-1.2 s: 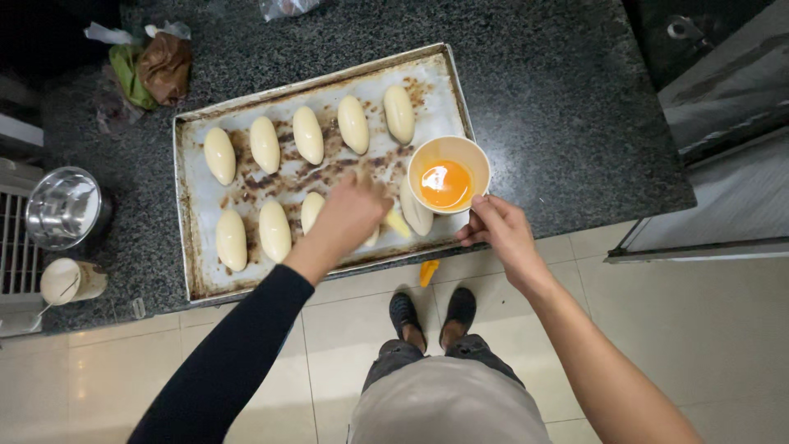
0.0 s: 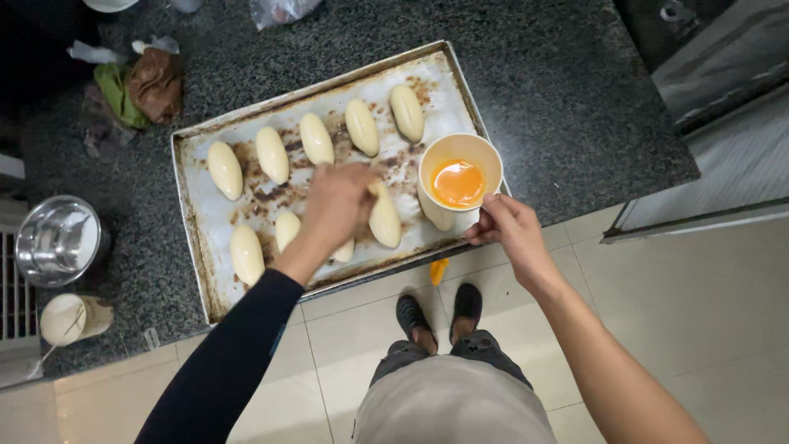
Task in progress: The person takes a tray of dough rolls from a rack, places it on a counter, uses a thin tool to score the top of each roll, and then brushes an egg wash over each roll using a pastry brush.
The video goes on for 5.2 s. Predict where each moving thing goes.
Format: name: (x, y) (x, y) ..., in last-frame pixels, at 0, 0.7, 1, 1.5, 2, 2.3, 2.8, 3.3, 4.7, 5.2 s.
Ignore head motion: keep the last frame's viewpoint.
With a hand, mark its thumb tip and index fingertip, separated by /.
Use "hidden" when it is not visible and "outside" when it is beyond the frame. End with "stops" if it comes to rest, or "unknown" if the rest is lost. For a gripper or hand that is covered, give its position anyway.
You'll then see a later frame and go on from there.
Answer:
paper cup of egg wash: (460, 174) (465, 172) (459, 176) (427, 179) (395, 196) (392, 197) (429, 185) (475, 165) (479, 172) (481, 175)
yellow and green pastry brush: (369, 189) (394, 276) (381, 190) (346, 185) (359, 167) (365, 175) (332, 137) (400, 248) (404, 233) (400, 184)
left hand: (372, 196)/(377, 184) (386, 273)/(383, 267) (370, 199)/(374, 195) (356, 201)/(361, 190) (374, 170)/(359, 180) (375, 176)/(362, 173) (349, 146)/(346, 146) (393, 251)/(386, 248) (413, 256)/(419, 242) (396, 190)/(398, 187)
right hand: (491, 196)/(483, 217) (494, 195)/(486, 216) (489, 196)/(483, 218) (462, 197)/(458, 218) (429, 209)/(431, 228) (427, 208)/(428, 228) (465, 203)/(460, 222) (503, 188)/(497, 211) (506, 197)/(498, 216) (508, 199)/(498, 217)

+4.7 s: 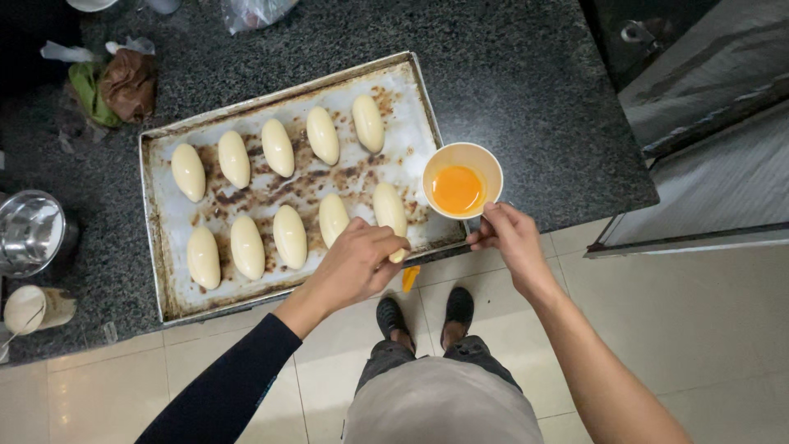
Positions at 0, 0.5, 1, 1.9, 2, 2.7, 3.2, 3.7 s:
paper cup of egg wash: (462, 181) (465, 183) (459, 184) (457, 184) (457, 185) (469, 187) (469, 193) (474, 200)
yellow and green pastry brush: (386, 245) (382, 195) (380, 189) (350, 174) (372, 201) (385, 279) (429, 168) (478, 205)
left hand: (395, 268)/(401, 254) (378, 201)/(380, 198) (378, 197)/(379, 191) (357, 184)/(358, 177) (370, 205)/(373, 199) (377, 282)/(374, 278) (435, 181)/(441, 154) (466, 227)/(488, 197)

